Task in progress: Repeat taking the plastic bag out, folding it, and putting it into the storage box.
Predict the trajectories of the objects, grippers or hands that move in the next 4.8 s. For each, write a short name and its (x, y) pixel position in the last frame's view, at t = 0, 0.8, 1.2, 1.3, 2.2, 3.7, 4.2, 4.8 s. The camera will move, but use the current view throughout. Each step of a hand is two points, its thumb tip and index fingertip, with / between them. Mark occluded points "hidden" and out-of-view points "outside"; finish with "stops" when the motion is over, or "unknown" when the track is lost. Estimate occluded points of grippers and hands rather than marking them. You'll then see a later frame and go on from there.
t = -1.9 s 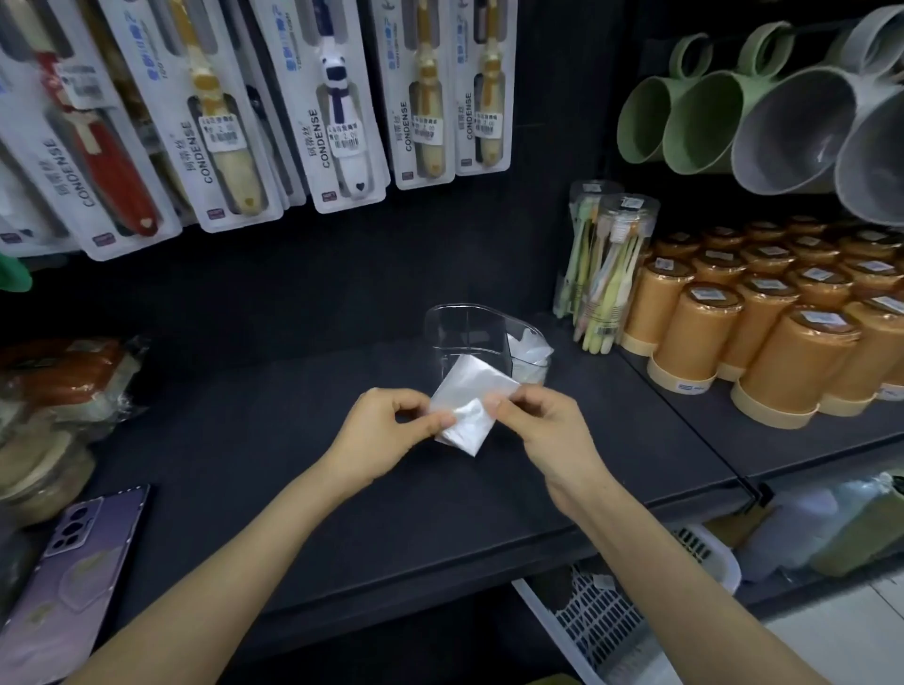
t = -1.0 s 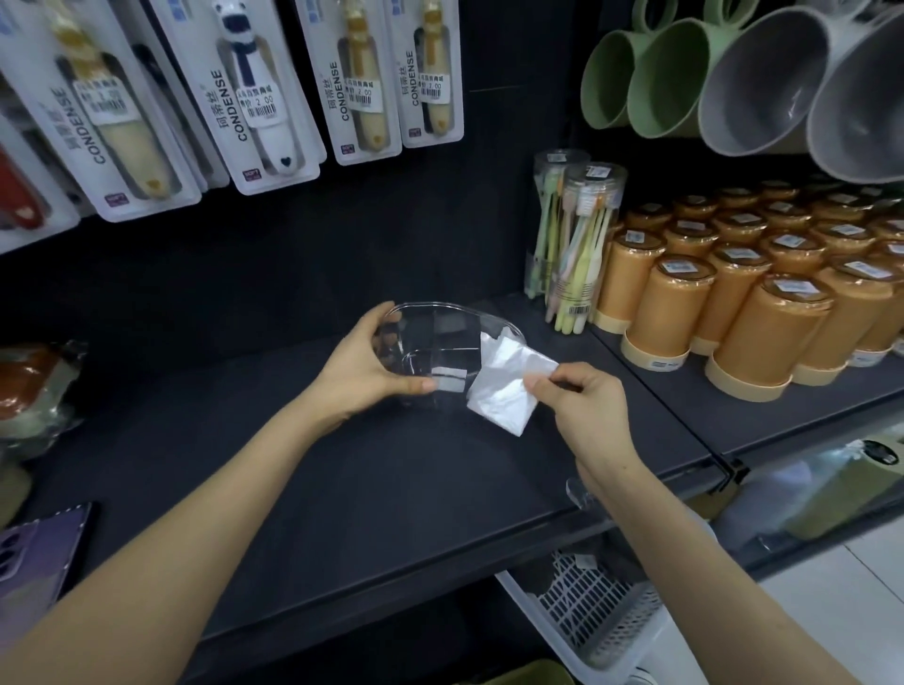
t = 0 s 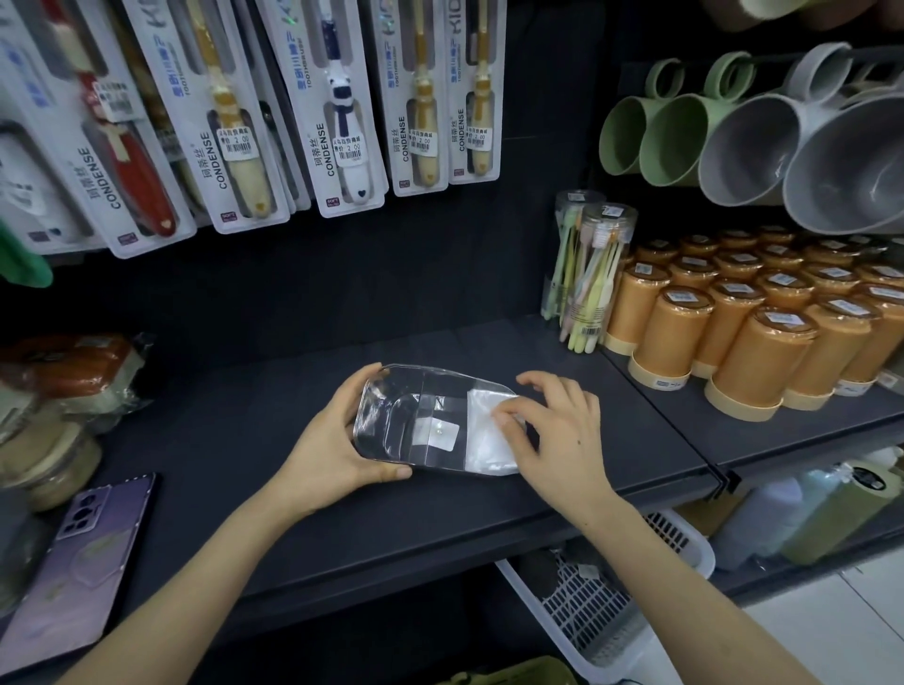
folded white plastic bag: (490, 432) (501, 445) (494, 445) (495, 442) (494, 437) (528, 358) stops
clear plastic storage box: (435, 419) (440, 428) (441, 427) (441, 426) (441, 423) (489, 346) stops
left hand: (413, 481)/(391, 366) (421, 490)/(405, 368) (418, 486)/(403, 369) (419, 485)/(402, 370) (412, 469)/(396, 366) (408, 430)/(387, 371) (269, 662)/(266, 593) (270, 674)/(262, 584)
right hand: (502, 414)/(496, 424) (482, 453)/(495, 419) (490, 435)/(485, 433) (492, 439)/(487, 417) (485, 434)/(485, 400) (568, 421)/(563, 415) (525, 504)/(521, 491) outside

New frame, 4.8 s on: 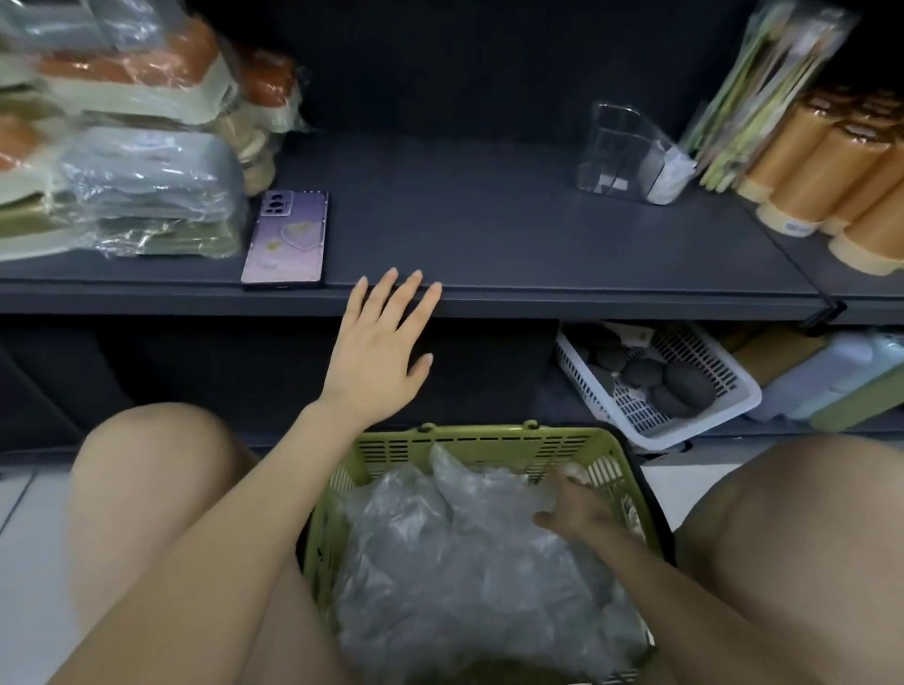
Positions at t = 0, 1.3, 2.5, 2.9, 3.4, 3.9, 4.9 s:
translucent plastic bag: hidden (539, 287) (436, 171) (462, 253) (455, 248) (446, 181) (429, 215)
left hand: (424, 354)/(430, 286) (534, 200)/(526, 216) (287, 20)/(315, 92) (577, 108)/(535, 118) (532, 140)/(542, 153) (416, 0)/(415, 1) (273, 72)/(280, 70)
right hand: (531, 510)/(551, 477) (551, 155)/(552, 182) (567, 162)/(569, 170) (540, 168)/(527, 172) (597, 133)/(587, 133) (504, 214)/(500, 175) (617, 191)/(615, 183)

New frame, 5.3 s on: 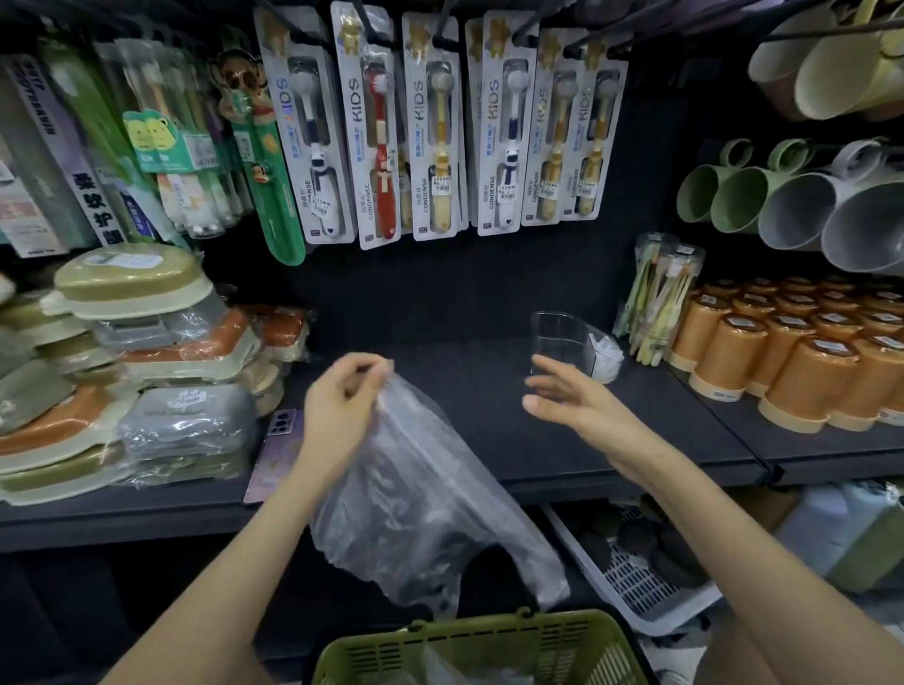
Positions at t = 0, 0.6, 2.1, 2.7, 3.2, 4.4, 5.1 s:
translucent plastic bag: (417, 501) (463, 468) (449, 421) (455, 417) (454, 418) (473, 430) (457, 435)
left hand: (381, 361)/(390, 364) (416, 434)/(411, 431) (359, 401)/(365, 414) (356, 423)/(356, 429) (343, 432)/(347, 435) (424, 441)/(414, 434) (406, 414)/(403, 407)
right hand: (518, 399)/(526, 355) (486, 338)/(496, 371) (516, 427)/(525, 429) (562, 434)/(567, 400) (554, 441)/(563, 441) (518, 432)/(519, 418) (488, 394)/(492, 389)

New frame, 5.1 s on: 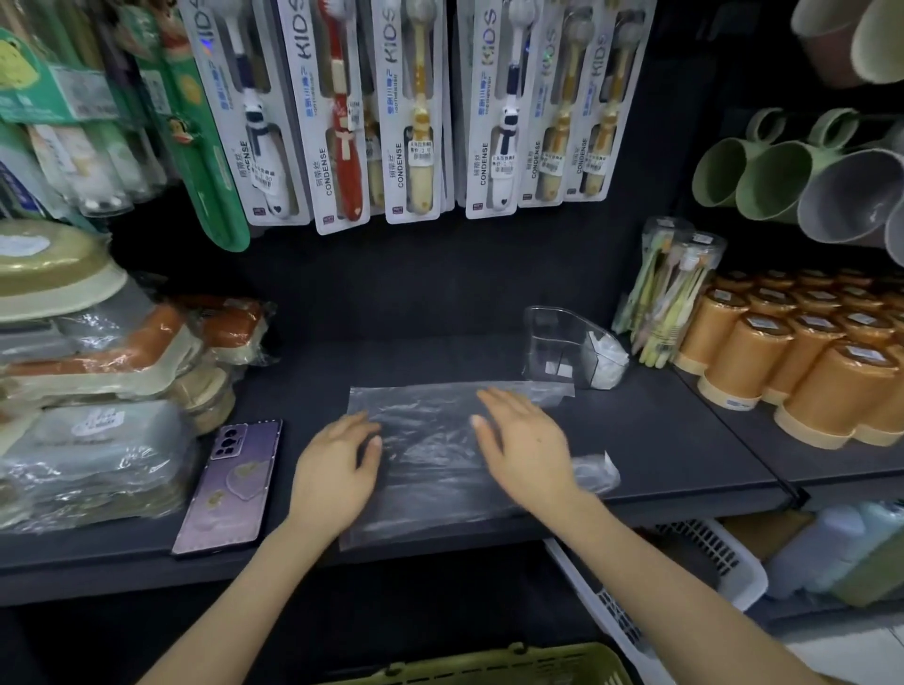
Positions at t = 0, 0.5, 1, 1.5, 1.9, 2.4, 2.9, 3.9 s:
translucent plastic bag: (441, 459) (435, 464) (437, 464) (434, 462) (419, 464) (432, 497) (441, 479) (433, 472)
left hand: (379, 436)/(377, 422) (390, 419)/(369, 384) (393, 400)/(383, 378) (405, 441)/(401, 398) (387, 433)/(387, 432) (332, 470)/(369, 482) (360, 440)/(351, 482) (345, 459)/(327, 434)
right hand: (478, 412)/(482, 402) (484, 382)/(494, 379) (498, 367)/(494, 371) (462, 406)/(466, 383) (436, 564)/(427, 517) (449, 490)/(485, 516) (461, 465)/(476, 466) (456, 442)/(467, 453)

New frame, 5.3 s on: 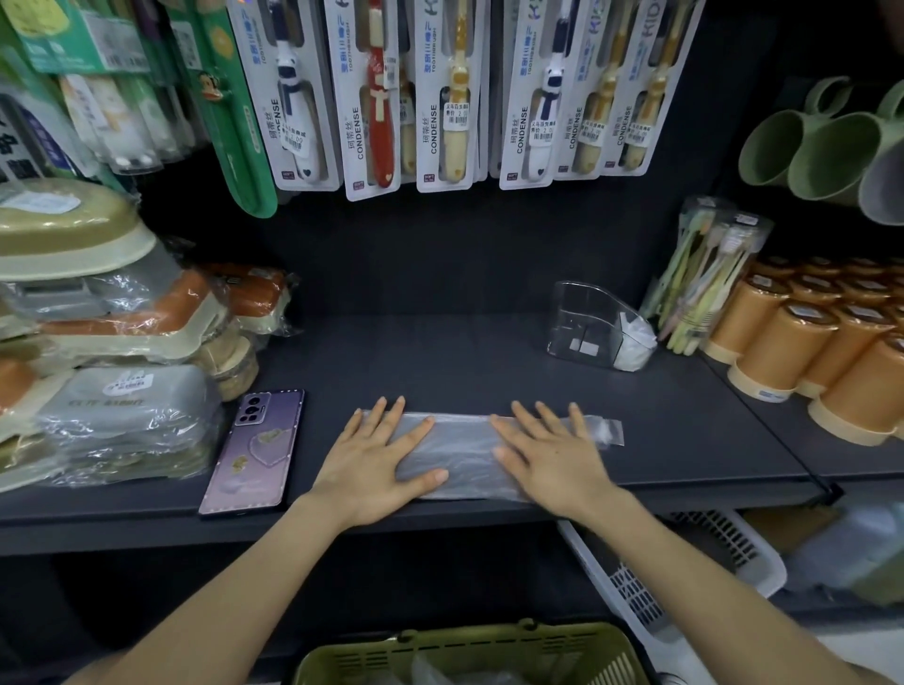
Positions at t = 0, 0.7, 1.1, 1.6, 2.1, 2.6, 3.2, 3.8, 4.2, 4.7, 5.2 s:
translucent plastic bag: (469, 455) (469, 456) (478, 453) (464, 439) (454, 430) (461, 431) (475, 431) (482, 437) (474, 435) (487, 443) (490, 457)
left hand: (444, 475)/(434, 408) (443, 474)/(432, 407) (435, 460)/(424, 400) (418, 464)/(404, 450) (394, 403)/(390, 421) (357, 386)/(331, 382) (451, 439)/(424, 392) (449, 436)/(427, 393) (450, 436)/(426, 393) (454, 442)/(426, 389) (468, 443)/(458, 428)
right hand: (497, 449)/(491, 409) (516, 452)/(504, 406) (493, 497)/(498, 483) (504, 439)/(507, 456) (502, 416)/(521, 433) (506, 420)/(520, 437) (504, 414)/(507, 421) (538, 420)/(531, 392) (482, 408)/(481, 379) (559, 418)/(562, 395) (556, 470)/(558, 480)

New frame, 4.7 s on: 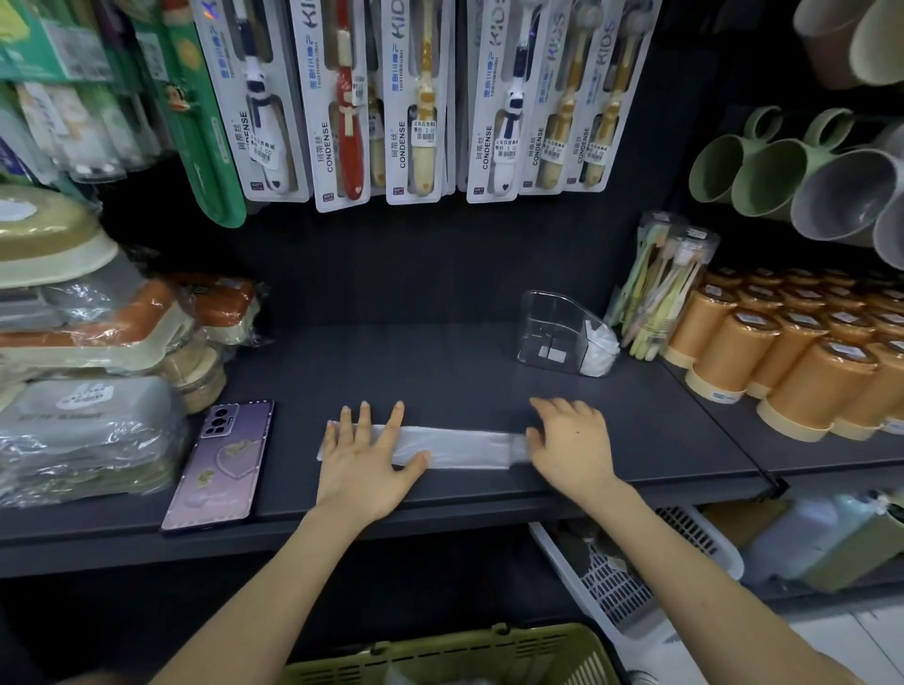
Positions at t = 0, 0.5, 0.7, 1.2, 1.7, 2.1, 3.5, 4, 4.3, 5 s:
translucent plastic bag: (459, 449) (462, 462) (438, 450) (420, 399) (427, 419) (428, 428) (469, 457) (461, 446) (458, 447) (470, 448)
left hand: (426, 448)/(399, 397) (440, 448)/(430, 435) (497, 520)/(493, 454) (429, 423)/(431, 417) (438, 432)/(424, 407) (441, 435)/(420, 405) (453, 456)/(457, 416) (451, 435)/(444, 404) (445, 447)/(442, 408) (451, 458)/(463, 419)
right hand: (528, 423)/(531, 400) (526, 473)/(527, 482) (525, 487)/(521, 487) (483, 418)/(481, 409) (449, 434)/(450, 452) (456, 437)/(461, 450) (492, 439)/(490, 446) (482, 441)/(472, 413) (476, 442)/(471, 412) (537, 440)/(531, 425)

